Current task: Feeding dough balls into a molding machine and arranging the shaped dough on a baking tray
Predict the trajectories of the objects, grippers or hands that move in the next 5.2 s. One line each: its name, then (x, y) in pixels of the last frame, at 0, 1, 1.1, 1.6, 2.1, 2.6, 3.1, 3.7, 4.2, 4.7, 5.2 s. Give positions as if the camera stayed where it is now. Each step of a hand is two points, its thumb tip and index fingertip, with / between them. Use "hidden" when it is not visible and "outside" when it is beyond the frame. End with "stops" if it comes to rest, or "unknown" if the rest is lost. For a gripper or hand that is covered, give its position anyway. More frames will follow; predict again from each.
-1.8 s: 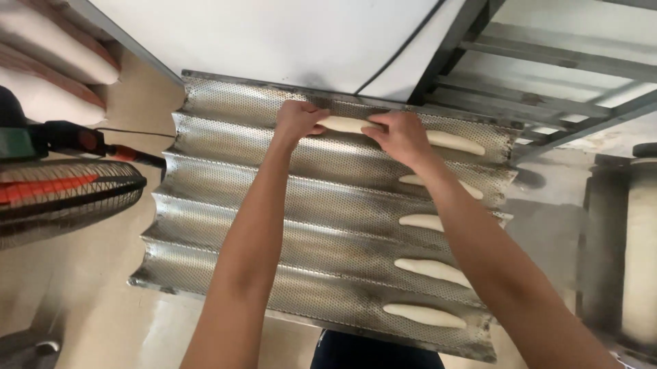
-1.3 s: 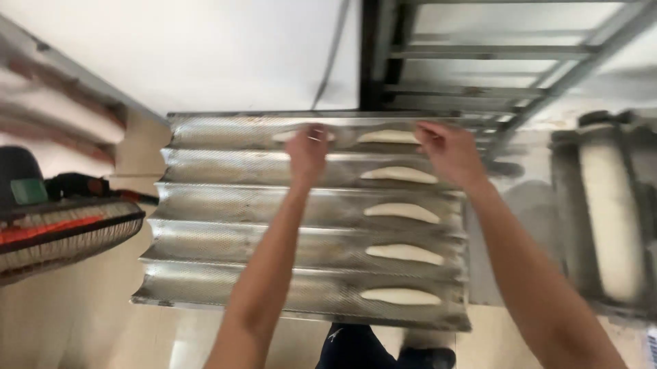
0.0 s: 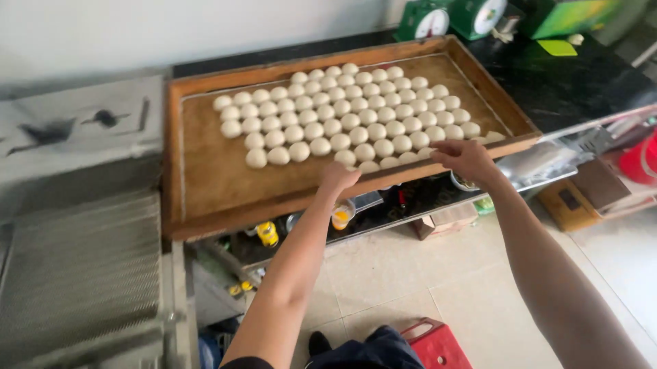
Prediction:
round dough ball: (439, 91) (438, 76) (442, 43) (267, 58) (37, 121) hidden hidden hidden hidden hidden hidden
round dough ball: (345, 158) (345, 158) (341, 155) (249, 156) (85, 187) (80, 155) (58, 147) (39, 139) hidden hidden hidden
round dough ball: (364, 153) (364, 153) (364, 153) (262, 133) (70, 165) (40, 131) (40, 142) hidden hidden hidden hidden
round dough ball: (231, 128) (231, 128) (231, 128) (231, 128) (231, 128) (231, 128) (231, 128) (231, 128) (222, 130) (218, 170) (227, 161)
round dough ball: (257, 158) (257, 158) (257, 158) (257, 158) (257, 158) (257, 158) (257, 158) (257, 158) (257, 158) (257, 158) (238, 153)
round dough ball: (419, 83) (419, 83) (419, 83) (419, 83) (419, 83) (419, 83) (419, 83) (419, 83) (419, 83) (409, 83) (277, 58)
left hand: (363, 171)/(346, 172) (347, 138)/(338, 155) (356, 145)/(343, 155) (252, 124)/(248, 128) (41, 159)/(67, 157) (18, 147)/(49, 141) (35, 165)/(62, 144) (115, 135)/(140, 134) (233, 126)/(222, 131) (226, 148)/(228, 163) (240, 152)/(233, 156)
right hand: (430, 156)/(434, 144) (434, 90)/(436, 74) (438, 60)/(442, 36) (267, 47)/(267, 58) (51, 134)/(44, 120) (26, 134)/(26, 121) (31, 133)/(18, 123) (78, 100)/(75, 98) (354, 67)/(357, 61) (404, 85)/(409, 77) (279, 49)/(275, 51)

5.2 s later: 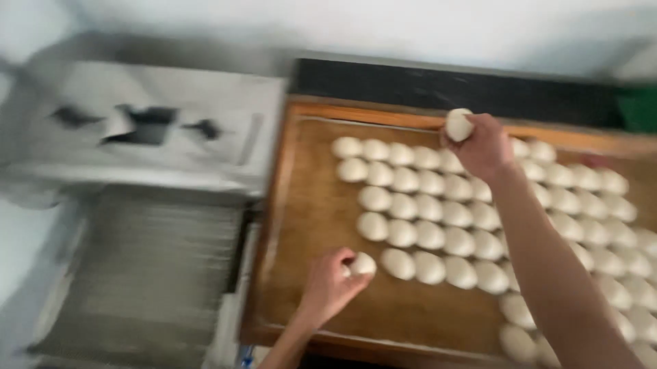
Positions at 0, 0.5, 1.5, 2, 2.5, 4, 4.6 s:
round dough ball: (345, 270) (162, 245) (138, 153) (140, 146) hidden hidden hidden
round dough ball: (362, 265) (158, 212) (125, 144) hidden hidden hidden hidden
round dough ball: (459, 124) (127, 135) hidden hidden hidden hidden hidden
left hand: (368, 275)/(354, 264) (153, 212)/(159, 203) (102, 165)/(146, 147) (131, 234)/(169, 209) outside outside outside
right hand: (472, 116)/(461, 112) (151, 145)/(146, 123) (140, 163)/(128, 139) (171, 124)/(181, 127) outside outside outside

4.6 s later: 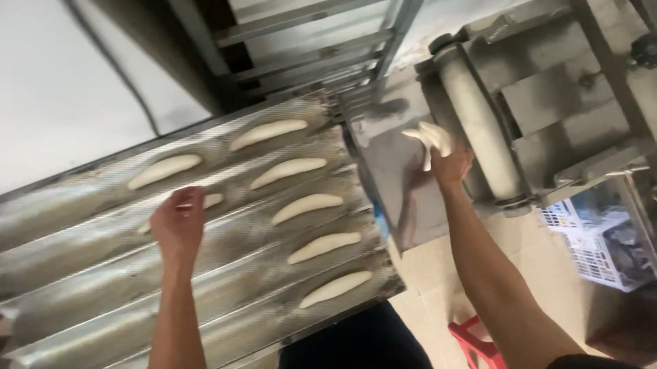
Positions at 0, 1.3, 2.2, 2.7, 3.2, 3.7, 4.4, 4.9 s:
shaped dough log: hidden hidden (307, 229) (222, 282) stops
shaped dough log: hidden hidden hidden hidden hidden (436, 144) (232, 325) (227, 332)
left hand: (204, 194)/(199, 191) (176, 240)/(169, 240) (281, 235)/(283, 224) (195, 287)/(186, 288) (308, 220)/(304, 218) (392, 190)/(377, 178) (207, 327)/(196, 330) (305, 231)/(298, 228)
right hand: (430, 145)/(450, 142) (409, 139)/(411, 135) (324, 230)/(315, 214) (254, 258)/(253, 251) (444, 134)/(452, 135) (435, 162)/(439, 137) (271, 311)/(265, 299) (431, 141)/(441, 134)

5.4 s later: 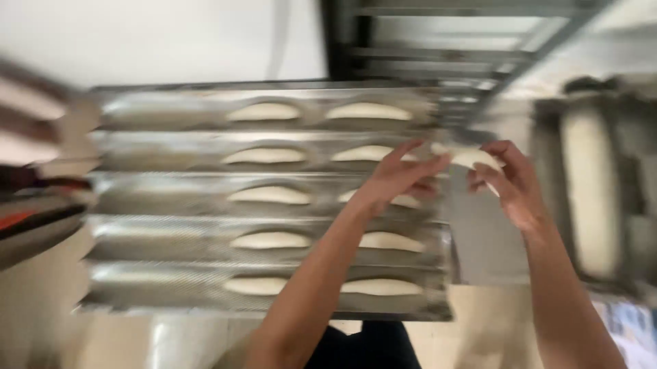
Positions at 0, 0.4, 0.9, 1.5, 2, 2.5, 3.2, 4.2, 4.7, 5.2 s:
shaped dough log: (468, 158) (196, 124) (158, 113) (158, 113) (158, 113) (158, 113) (158, 113) hidden hidden hidden
shaped dough log: hidden hidden (424, 169) (523, 180) (277, 153) (86, 158) (130, 197) hidden hidden hidden
left hand: (441, 159)/(419, 145) (179, 113)/(179, 107) (131, 110)/(130, 107) (363, 146)/(365, 139) (294, 133)/(312, 134) (134, 143)/(132, 142) (481, 202)/(482, 182) outside outside outside
right hand: (475, 165)/(480, 151) (203, 132)/(202, 110) (237, 105)/(232, 91) (517, 187)/(523, 183) (336, 161)/(333, 143) (154, 160)/(150, 145) (527, 211)/(532, 185) outside outside outside

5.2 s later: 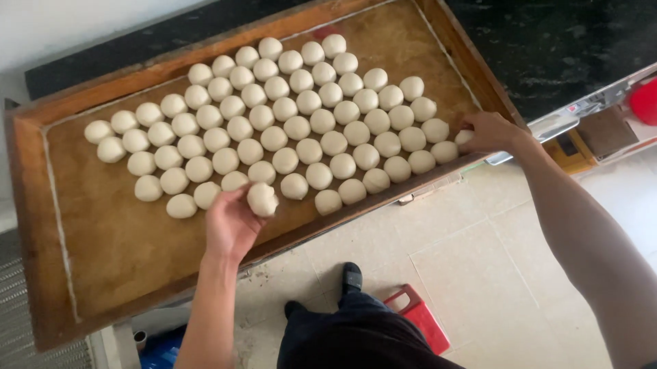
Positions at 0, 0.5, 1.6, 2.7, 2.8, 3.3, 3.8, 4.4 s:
round dough ball: (263, 199) hidden outside outside outside hidden hidden hidden
round dough ball: (327, 202) hidden outside hidden hidden hidden hidden hidden
round dough ball: (465, 138) (494, 44) outside hidden hidden hidden hidden hidden
round dough ball: (99, 131) (99, 131) (99, 131) (99, 131) (99, 131) (99, 131) (58, 142) hidden
round dough ball: (111, 149) (111, 149) (111, 149) (111, 149) (111, 149) (111, 149) (111, 149) (99, 162)
round dough ball: (270, 48) (270, 48) (270, 48) (270, 48) (270, 48) (270, 48) (270, 48) (174, 29)
left hand: (252, 187)/(254, 182) (343, 200)/(333, 193) outside outside outside (71, 154)/(77, 149) (76, 142)/(41, 133) (95, 157)/(97, 156)
right hand: (451, 151)/(456, 130) (499, 46)/(486, 25) outside outside outside (74, 87)/(69, 76) (267, 46)/(283, 36) (173, 26)/(172, 11)

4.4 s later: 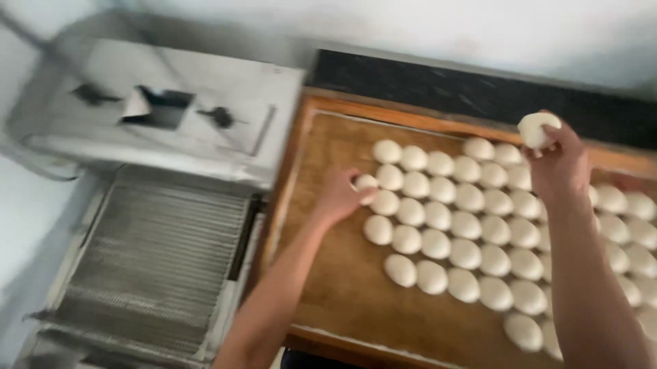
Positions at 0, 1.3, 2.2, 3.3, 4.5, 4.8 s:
round dough ball: (365, 188) (146, 122) hidden hidden hidden hidden
left hand: (374, 188)/(365, 179) (123, 171)/(168, 147) (138, 259)/(177, 240) outside outside outside
right hand: (544, 129)/(546, 111) (149, 120)/(144, 105) (190, 146)/(192, 138) outside outside outside

